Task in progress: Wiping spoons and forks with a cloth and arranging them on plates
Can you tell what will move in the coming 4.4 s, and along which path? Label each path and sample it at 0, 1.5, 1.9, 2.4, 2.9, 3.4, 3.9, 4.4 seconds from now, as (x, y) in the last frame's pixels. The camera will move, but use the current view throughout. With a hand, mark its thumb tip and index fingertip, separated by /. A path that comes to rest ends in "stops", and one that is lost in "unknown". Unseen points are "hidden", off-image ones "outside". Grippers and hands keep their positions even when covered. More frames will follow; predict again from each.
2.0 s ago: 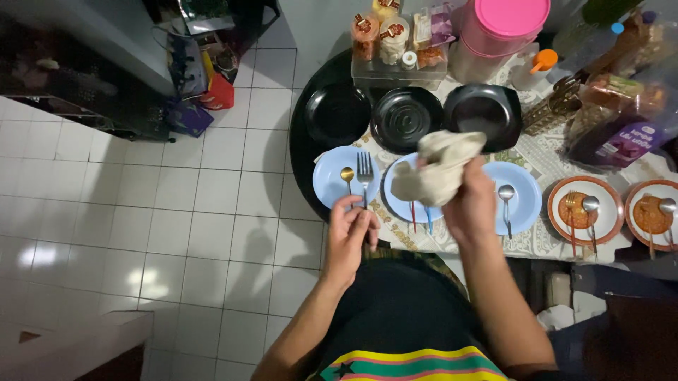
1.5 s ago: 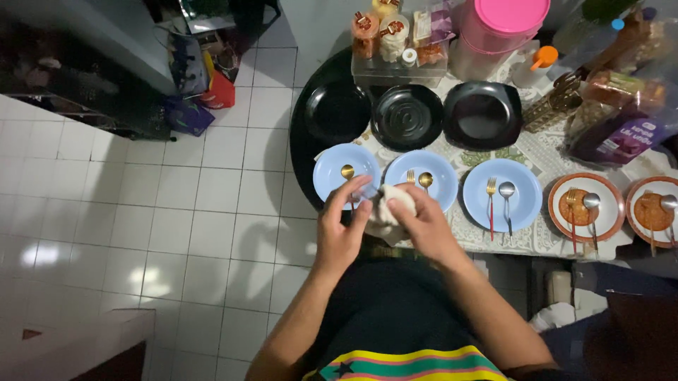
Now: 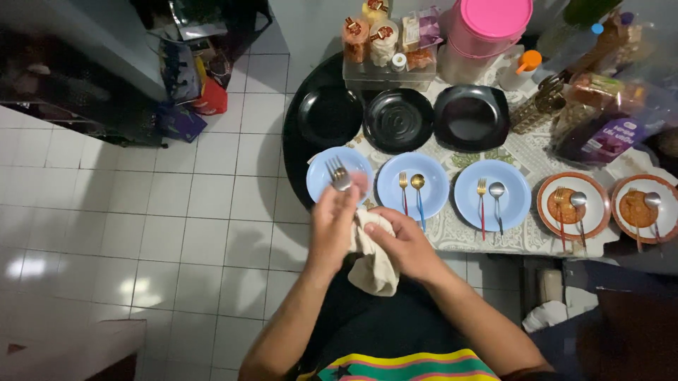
cream cloth: (373, 256) (404, 183) (375, 213) (381, 210) (362, 223) (366, 204) (401, 191) (362, 219)
silver fork: (344, 188) (359, 210) (372, 229) (373, 228) (366, 231) (367, 209) (367, 219) (362, 209)
left hand: (355, 185)/(362, 184) (350, 220)/(359, 235) (367, 236)/(379, 246) (360, 243)/(368, 262) (363, 242)/(371, 257) (361, 238)/(364, 245) (357, 236)/(359, 244) (342, 243)/(347, 246)
right hand: (363, 228)/(353, 221) (430, 171)/(409, 159) (386, 192)/(391, 201) (383, 188)/(391, 194) (371, 202)/(372, 207) (373, 207)/(374, 204) (434, 177)/(426, 189) (364, 210)/(370, 211)

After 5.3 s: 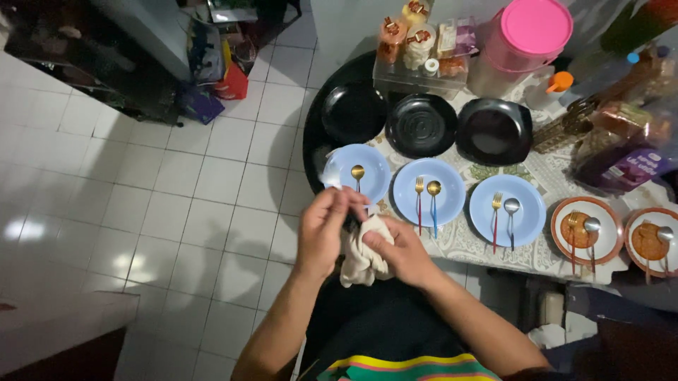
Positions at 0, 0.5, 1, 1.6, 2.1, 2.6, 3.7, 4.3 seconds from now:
cream cloth: (364, 254) (402, 211) (437, 210) (419, 206) (392, 238) (396, 241) (429, 198) (471, 191)
silver fork: (341, 193) (381, 209) (414, 222) (427, 196) (380, 187) (380, 180) (419, 202) (420, 214)
left hand: (340, 189)/(363, 198) (383, 215)/(392, 223) (411, 232)/(408, 247) (404, 227)/(402, 230) (366, 165)/(379, 171) (395, 189)/(407, 193) (407, 219)/(411, 212) (410, 227)/(409, 227)
right hand: (364, 234)/(367, 239) (430, 200)/(384, 188) (437, 202)/(450, 201) (434, 196)/(431, 209) (384, 227)/(391, 238) (386, 218)/(383, 211) (437, 187)/(437, 192) (501, 160)/(499, 170)

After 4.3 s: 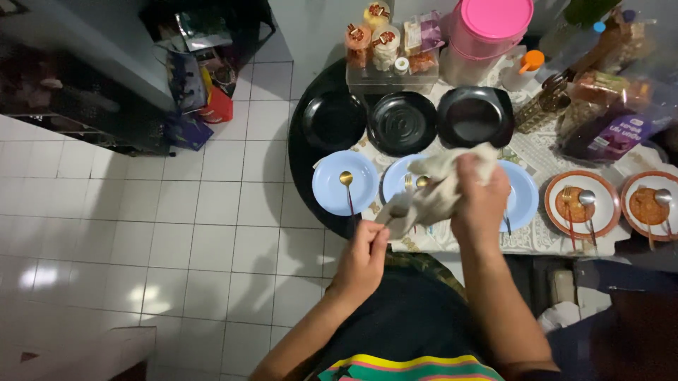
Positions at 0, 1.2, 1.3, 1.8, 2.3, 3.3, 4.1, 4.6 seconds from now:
cream cloth: (440, 188) (428, 198) (434, 195) (406, 206) (407, 206) (368, 240) (355, 257) (365, 215)
silver fork: (394, 217) (363, 195) (371, 197) hidden hidden (326, 198) (247, 181) (297, 199)
left hand: (386, 231)/(386, 231) (363, 202)/(366, 211) (368, 202)/(376, 221) (383, 236)/(389, 209) (386, 220)/(392, 219) (340, 209)/(348, 211) (246, 181)/(252, 178) (366, 236)/(366, 225)
right hand: (462, 154)/(464, 164) (456, 183)/(450, 169) (446, 187)/(444, 168) (409, 200)/(419, 179) (420, 184)/(423, 171) (364, 219)/(360, 209) (350, 242)/(350, 232) (367, 203)/(372, 189)

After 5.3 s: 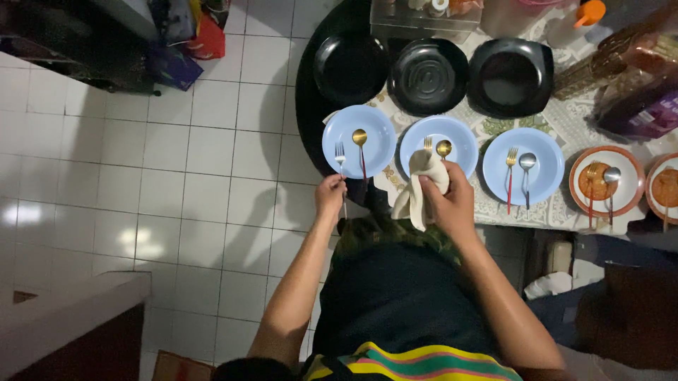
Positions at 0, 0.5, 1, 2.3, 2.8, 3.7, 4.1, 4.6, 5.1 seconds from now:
cream cloth: (422, 188) (423, 210) (405, 203) (424, 164) (440, 147) (454, 152) (427, 213) (458, 191) (445, 183)
silver fork: (342, 175) (342, 162) (343, 154) (349, 151) stops
gold spoon with black handle: hidden hidden hidden hidden outside (474, 177) (479, 208) (486, 205) (494, 201)
left hand: (343, 183)/(344, 177) (341, 167)/(341, 163) (343, 164)/(341, 160) (404, 159)/(409, 149) (408, 139)/(425, 127) (451, 136)/(447, 123) (416, 190)/(441, 195) (455, 179)/(457, 153) (431, 168)/(435, 155)
right hand: (424, 176)/(433, 164) (421, 201)/(429, 187) (402, 194)/(409, 180) (601, 85)/(623, 69) outside (475, 181)/(468, 174) (499, 223)/(487, 216) (490, 215)/(488, 208) (508, 227)/(505, 215)

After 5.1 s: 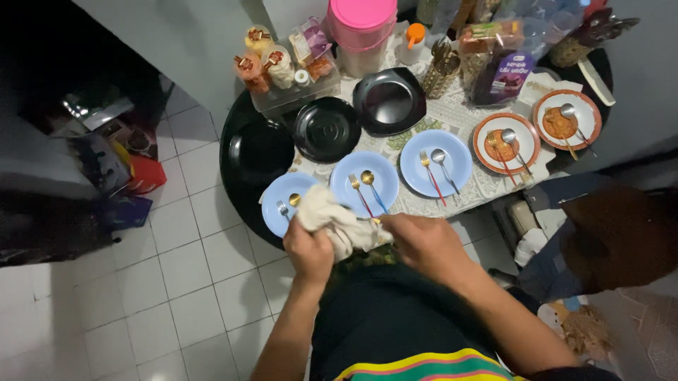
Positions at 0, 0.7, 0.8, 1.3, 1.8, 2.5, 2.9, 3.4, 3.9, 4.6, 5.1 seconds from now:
cream cloth: (335, 222) (340, 225) (349, 229) (320, 224) (355, 250) (345, 233) (345, 245) (315, 221) (331, 221) (339, 214) (334, 248)
gold spoon with black handle: (373, 220) (357, 213) (357, 211) (359, 231) hidden hidden (362, 231) (354, 231) hidden hidden hidden
left hand: (318, 216)/(315, 205) (334, 217)/(322, 195) (338, 217)/(327, 197) (327, 234)/(339, 222) (333, 235)/(336, 221) (338, 225)/(332, 222) (334, 228)/(332, 227) (327, 228)/(332, 223) (306, 219)/(303, 214) (318, 215)/(310, 208) (314, 215)/(312, 207)
right hand: (395, 235)/(386, 227) (370, 227)/(362, 214) (373, 228)/(362, 215) (393, 248)/(382, 244) (389, 247)/(369, 242) (384, 251)/(363, 240) (380, 241)/(369, 244) (383, 246)/(368, 240) (367, 248)/(355, 240) (363, 240)/(352, 234) (361, 241)/(351, 236)

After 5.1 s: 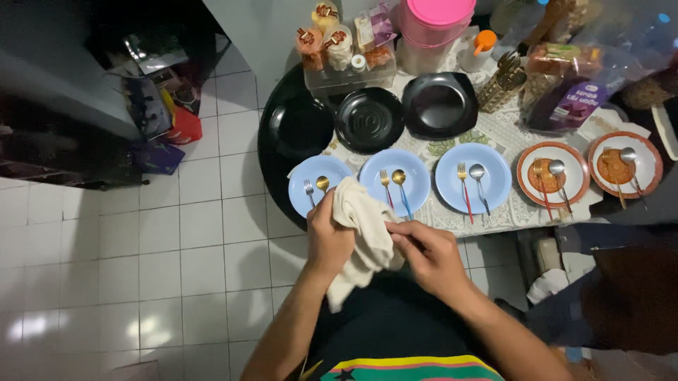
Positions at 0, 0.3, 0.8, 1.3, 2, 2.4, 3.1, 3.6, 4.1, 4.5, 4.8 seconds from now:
cream cloth: (363, 235) (385, 179) (358, 198) (371, 193) (388, 234) (389, 229) (379, 229) (366, 230) (380, 181) (393, 214) (363, 186)
gold spoon with black handle: hidden (378, 198) (371, 192) (364, 187) (406, 175) (382, 173) (387, 182) (441, 168) (419, 182) (400, 194) hidden
left hand: (351, 199)/(351, 190) (368, 196)/(359, 174) (342, 176)/(345, 167) (354, 181)/(357, 171) (366, 199)/(370, 187) (374, 197)/(381, 185) (375, 206)/(388, 194) (371, 236)/(382, 226) (375, 178)/(377, 182) (381, 197)/(384, 182) (372, 181)/(374, 175)
right hand: (393, 235)/(385, 227) (398, 225)/(389, 220) (385, 212)/(378, 205) (375, 216)/(388, 214) (424, 138)/(419, 153) (378, 158)/(378, 175) (380, 185)/(383, 188) (444, 161)/(441, 162) (394, 201)/(389, 208) (401, 202)/(397, 206) (396, 201)/(383, 201)

